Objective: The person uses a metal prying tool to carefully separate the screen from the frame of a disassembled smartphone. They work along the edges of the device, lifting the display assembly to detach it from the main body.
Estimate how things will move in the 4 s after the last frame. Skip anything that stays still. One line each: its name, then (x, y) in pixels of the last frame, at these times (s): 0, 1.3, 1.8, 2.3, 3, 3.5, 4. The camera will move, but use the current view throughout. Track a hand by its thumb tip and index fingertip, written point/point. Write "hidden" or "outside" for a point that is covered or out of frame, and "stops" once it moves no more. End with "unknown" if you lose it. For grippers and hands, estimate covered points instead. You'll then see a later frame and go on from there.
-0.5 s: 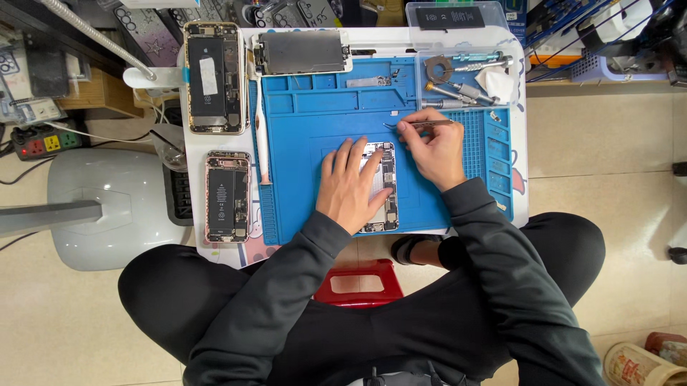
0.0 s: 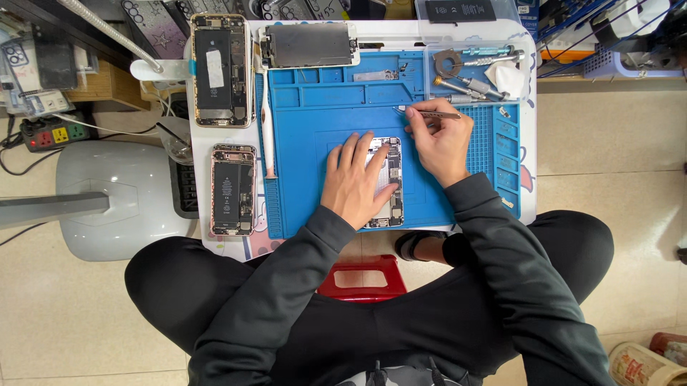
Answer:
metal tweezers: (432, 114) (461, 130) (436, 157) (425, 172) (409, 197) stops
right hand: (412, 108)/(412, 108) (438, 125)/(441, 121) (416, 148)/(412, 147) (411, 161)/(405, 161) (400, 173)/(393, 166) (390, 178)/(396, 164) (395, 175)/(394, 163)

